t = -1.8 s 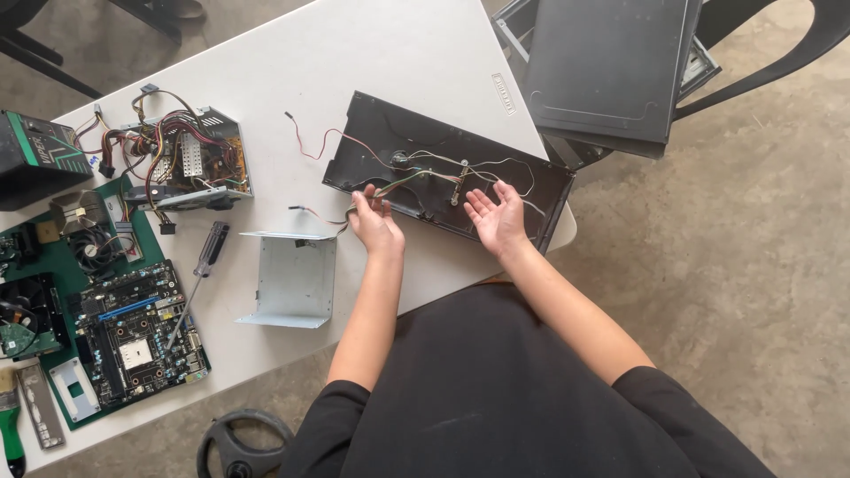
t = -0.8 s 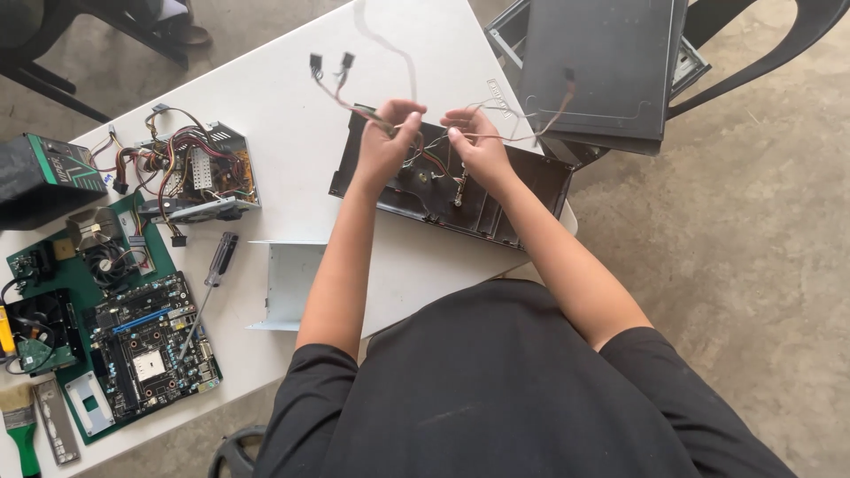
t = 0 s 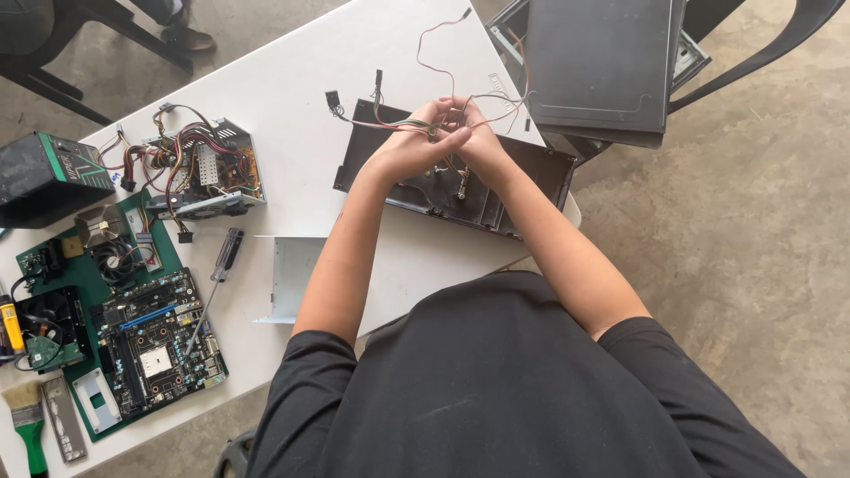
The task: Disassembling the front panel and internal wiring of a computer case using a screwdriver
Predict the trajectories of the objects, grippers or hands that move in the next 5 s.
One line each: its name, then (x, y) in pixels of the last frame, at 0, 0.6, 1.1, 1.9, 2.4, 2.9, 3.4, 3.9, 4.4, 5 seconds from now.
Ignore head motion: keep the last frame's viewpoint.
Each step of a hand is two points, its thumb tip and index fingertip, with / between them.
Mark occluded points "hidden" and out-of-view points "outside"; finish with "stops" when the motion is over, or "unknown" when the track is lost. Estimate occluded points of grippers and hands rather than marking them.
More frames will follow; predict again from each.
front panel wire bundle: (445, 123) (467, 107) (432, 154) (425, 132) (480, 133) (477, 124) (490, 118) (490, 116) (486, 120) (481, 128)
left hand: (477, 134)/(458, 106) (421, 160)/(419, 130) (459, 178)/(438, 110) (451, 122)/(448, 116) (486, 168)/(468, 133) (433, 185)/(427, 165) (426, 158)/(416, 159) (437, 168)/(438, 164) (417, 168)/(416, 166) (426, 170)/(418, 167)
right hand: (435, 122)/(440, 103) (451, 105)/(456, 100) (423, 174)/(422, 148) (495, 222)/(499, 181) (456, 149)/(450, 126) (463, 119)/(449, 121) (483, 101)/(473, 98) (483, 96)/(474, 93) (477, 100)/(467, 98) (474, 111)/(464, 109)

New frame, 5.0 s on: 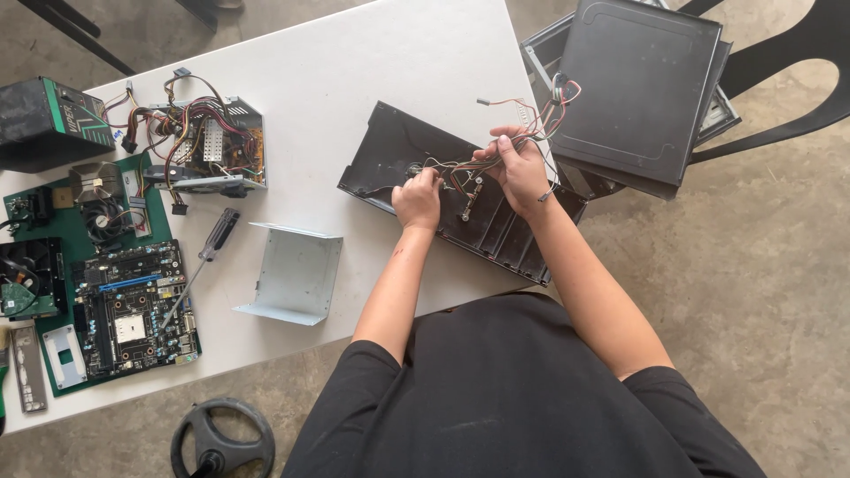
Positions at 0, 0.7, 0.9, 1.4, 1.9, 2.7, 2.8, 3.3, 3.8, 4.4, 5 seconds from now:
front panel wire bundle: (505, 150) (499, 144) (496, 148) (494, 148) (467, 140) (432, 136) (437, 158) (443, 158) (442, 162) (455, 161) (465, 156)
stacked black case side panels: (635, 93) (635, 93) (635, 93) (635, 93) (635, 93) (635, 93) (626, 90) (678, 82) outside outside (477, 13)
metal computer case chassis: (630, 93) (630, 93) (630, 93) (630, 93) (630, 93) (630, 93) (630, 93) (630, 93) (630, 93) (630, 93) (643, 59)
left hand: (441, 180)/(433, 175) (430, 178)/(430, 169) (427, 185)/(431, 179) (433, 202)/(431, 194) (498, 162)/(486, 163) (421, 122)/(428, 127) (427, 146)/(432, 151) (437, 145)/(436, 154) (446, 147)/(447, 159) (465, 150)/(469, 164) (474, 150)/(476, 159)
right hand: (502, 134)/(492, 131) (492, 133)/(483, 132) (493, 132)/(484, 133) (487, 134)/(482, 135) (452, 178)/(459, 188) (653, 170)/(643, 198) (654, 172)/(633, 199) (757, 156)/(761, 159) outside outside (661, 80)/(675, 71)

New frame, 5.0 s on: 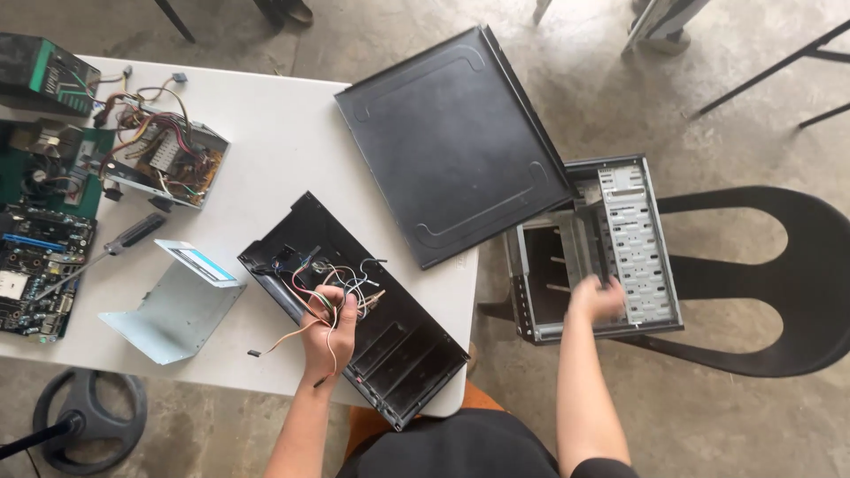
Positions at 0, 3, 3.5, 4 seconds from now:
front panel wire bundle: (335, 297) (326, 320) (344, 337) (361, 353)
metal computer case chassis: (594, 250) hidden hidden (204, 462)
left hand: (347, 295)/(346, 304) (336, 339)/(351, 318) (344, 358)/(357, 342) (325, 316)/(356, 321)

